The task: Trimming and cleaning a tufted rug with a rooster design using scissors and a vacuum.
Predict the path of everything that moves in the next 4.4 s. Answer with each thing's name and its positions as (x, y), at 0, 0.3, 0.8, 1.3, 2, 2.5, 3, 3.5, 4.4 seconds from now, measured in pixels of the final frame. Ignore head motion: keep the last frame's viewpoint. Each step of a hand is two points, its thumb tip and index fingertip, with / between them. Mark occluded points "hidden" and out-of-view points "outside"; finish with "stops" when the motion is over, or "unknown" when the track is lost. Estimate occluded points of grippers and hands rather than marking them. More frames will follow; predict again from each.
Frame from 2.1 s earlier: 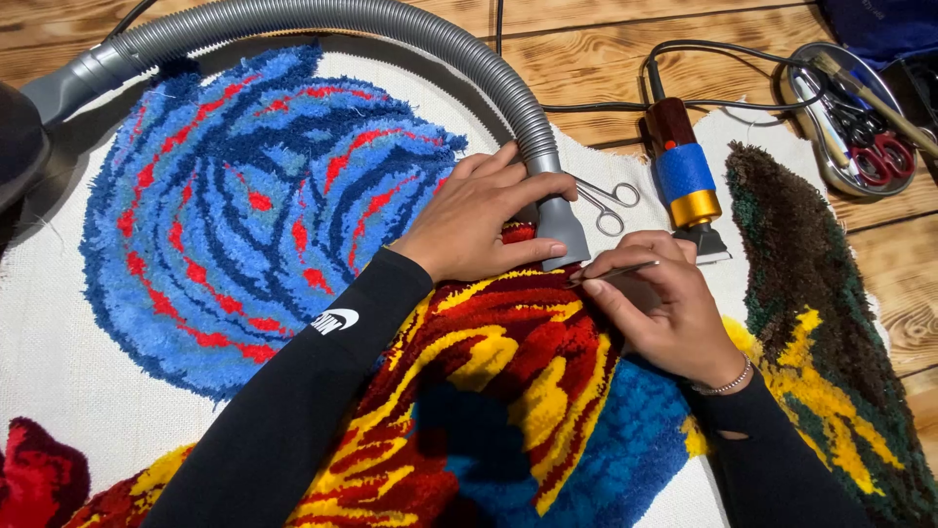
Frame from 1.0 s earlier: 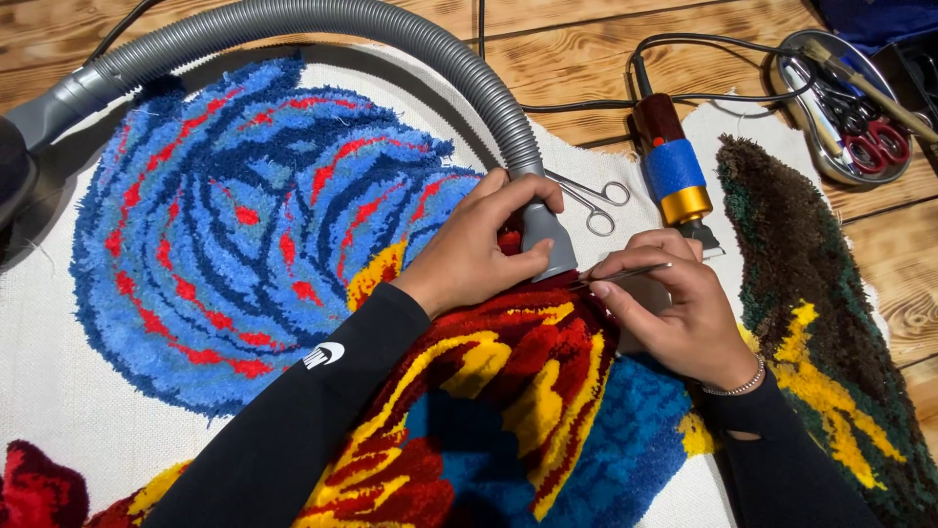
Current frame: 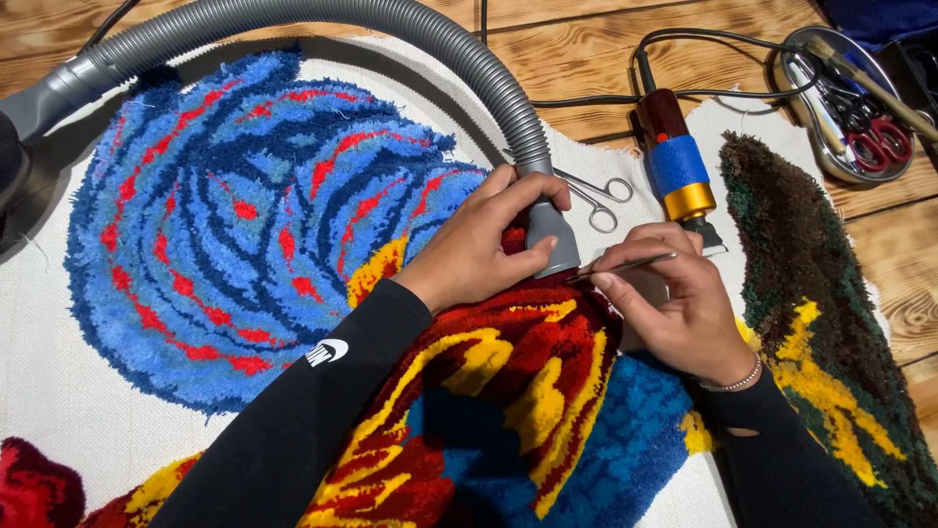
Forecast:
right hand: (599, 286)/(601, 270) (583, 296)/(583, 275) (601, 285)/(603, 269) (602, 277)/(604, 265) (613, 272)/(615, 257) (598, 280)/(600, 269) (594, 284)/(595, 274) (599, 281)/(602, 269) (593, 286)/(592, 274)

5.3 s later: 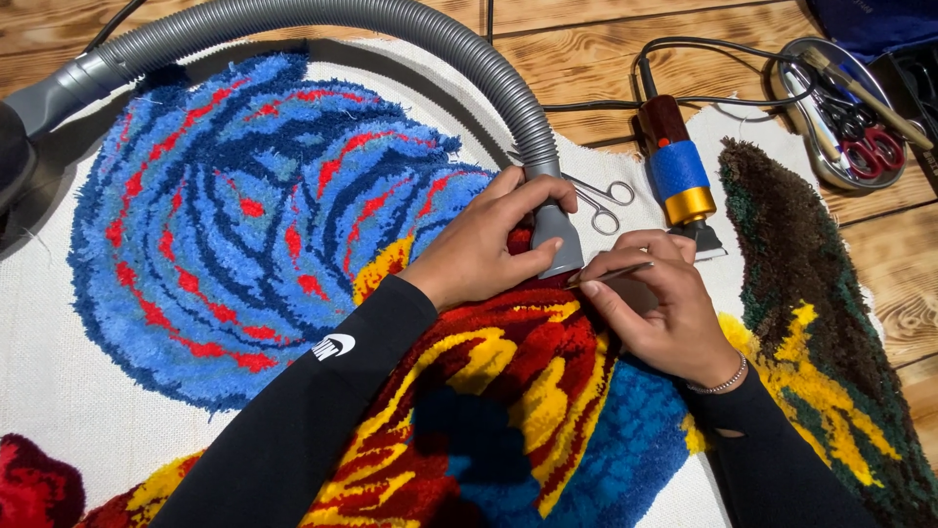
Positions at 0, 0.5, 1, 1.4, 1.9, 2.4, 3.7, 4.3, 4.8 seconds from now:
metal tweezers: (610, 274) (618, 265) (613, 268) (612, 273) (621, 273) (632, 267) (611, 273) stops
right hand: (586, 292)/(586, 277) (596, 283)/(595, 270) (590, 285)/(592, 272) (590, 294)/(590, 277) (597, 291)/(598, 273) (607, 284)/(609, 268) (589, 292)/(590, 274) stops

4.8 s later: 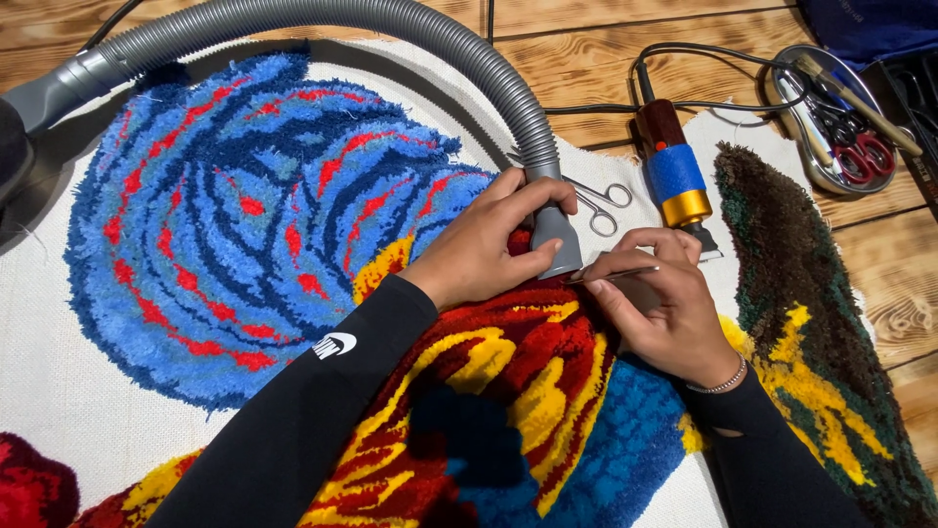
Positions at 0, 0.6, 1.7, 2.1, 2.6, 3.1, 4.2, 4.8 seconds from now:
grey vacuum hose nozzle: (553, 230) (553, 231) (571, 262) (523, 249) (512, 260) (448, 267) (494, 239) (486, 264)
metal tweezers: (614, 274) (612, 275) (733, 237) (742, 238) (732, 235) (705, 233) (707, 229) (670, 249)
left hand: (560, 251)/(572, 208) (556, 251)/(570, 208) (593, 268)/(588, 238) (545, 245)/(528, 216) (531, 253)/(512, 222) (461, 265)/(446, 239) (511, 244)/(496, 208) (499, 273)/(494, 226)
right hand: (593, 291)/(591, 274) (590, 294)/(587, 278) (704, 233)/(719, 230) (709, 232)/(726, 225) (700, 233)/(720, 219) (675, 239)/(689, 221) (675, 237)/(694, 214) (644, 259)/(656, 237)

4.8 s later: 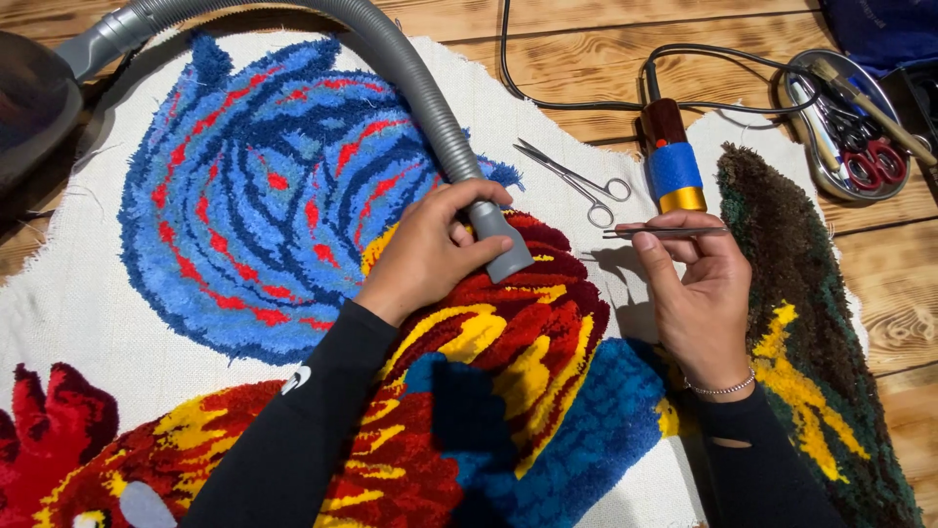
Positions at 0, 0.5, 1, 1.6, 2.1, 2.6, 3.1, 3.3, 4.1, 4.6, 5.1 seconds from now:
grey vacuum hose nozzle: (495, 238) (499, 216) (487, 221) (533, 220) (485, 210) (551, 242) (467, 195) (487, 200) (446, 203) stops
metal tweezers: (665, 232) (652, 259) (647, 263) (671, 264) (718, 265) (711, 266) (702, 266) (696, 268) (617, 246) (524, 258) (528, 262)
left hand: (507, 247)/(504, 203) (511, 229)/(508, 179) (500, 236)/(497, 186) (550, 233)/(541, 180) (498, 225)/(489, 173) (567, 253)/(559, 203) (479, 203)/(470, 143) (501, 211)/(491, 146) (466, 212)/(453, 145) (465, 205)/(447, 149) (459, 206)/(445, 140)
right hand: (641, 240)/(654, 221) (631, 270)/(640, 249) (626, 274)/(635, 255) (650, 272)/(659, 258) (700, 271)/(710, 256) (689, 271)/(701, 255) (683, 272)/(691, 258) (676, 274)/(684, 258) (592, 257)/(595, 237) (501, 274)/(501, 259) (508, 277)/(507, 263)

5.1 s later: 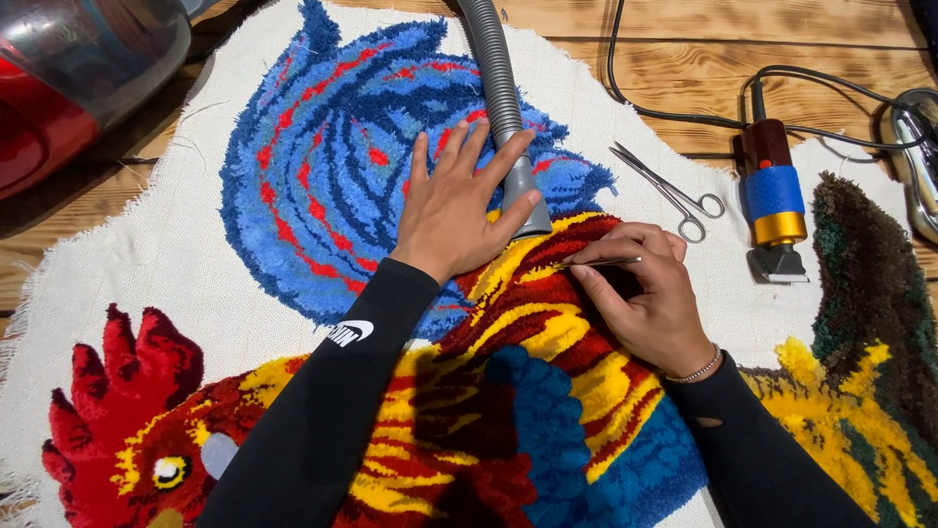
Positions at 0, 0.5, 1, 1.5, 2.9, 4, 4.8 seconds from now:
grey vacuum hose nozzle: (523, 192) (520, 199) (547, 196) (546, 195) (553, 174) (555, 173) (564, 175)
metal tweezers: (601, 263) (637, 237) (703, 209) (732, 198) (652, 235) (654, 230) (680, 212)
left hand: (536, 197)/(529, 129) (533, 188)/(530, 140) (550, 201)/(552, 133) (548, 195)/(568, 142) (574, 202)/(554, 118) (577, 198)/(563, 115) (571, 180)/(565, 116)
right hand: (578, 275)/(579, 261) (613, 246)/(621, 231) (680, 209)/(692, 195) (710, 202)/(716, 185) (623, 250)/(625, 239) (625, 245)/(628, 234) (657, 221)/(663, 206)

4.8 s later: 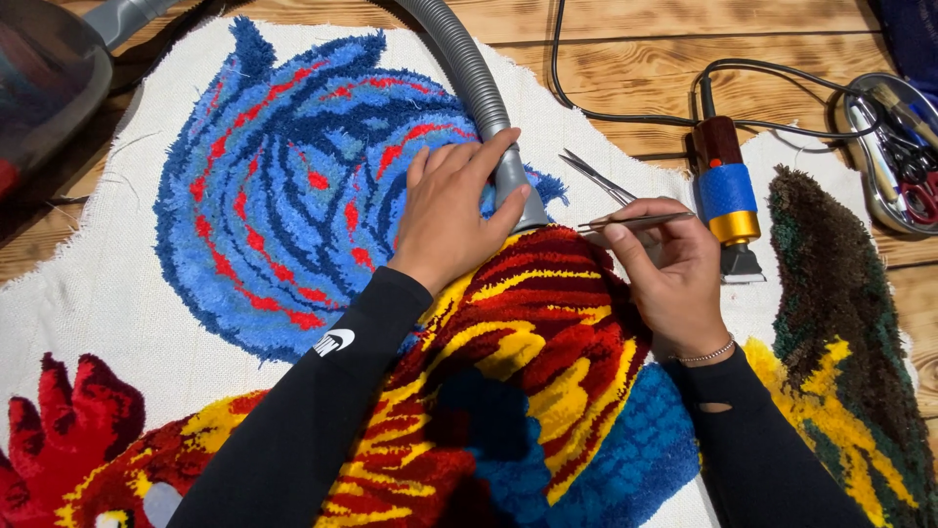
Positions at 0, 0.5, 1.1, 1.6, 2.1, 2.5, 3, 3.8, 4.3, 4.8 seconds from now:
grey vacuum hose nozzle: (517, 191) (539, 198) (526, 196) (529, 194) (572, 264) (546, 259) (507, 239) (538, 234) stops
metal tweezers: (635, 221) (671, 203) (660, 202) (558, 153) (590, 213) (565, 198) (612, 218) (685, 250) (684, 270) (657, 289)
left hand: (524, 196)/(513, 131) (537, 217)/(517, 153) (556, 328)/(478, 208) (556, 327)/(480, 210) (555, 328)/(477, 215) (556, 344)/(468, 221) (553, 349)/(464, 226) (559, 346)/(517, 254) (582, 352)/(548, 218) (599, 381)/(581, 304)
right hand: (612, 231)/(618, 216) (642, 207)/(653, 194) (647, 200)/(647, 197) (520, 224)/(572, 193) (579, 296)/(625, 254) (555, 285)/(597, 242) (503, 270)/(551, 229) (679, 251)/(659, 242) (664, 281)/(665, 262) (632, 299)/(639, 285)

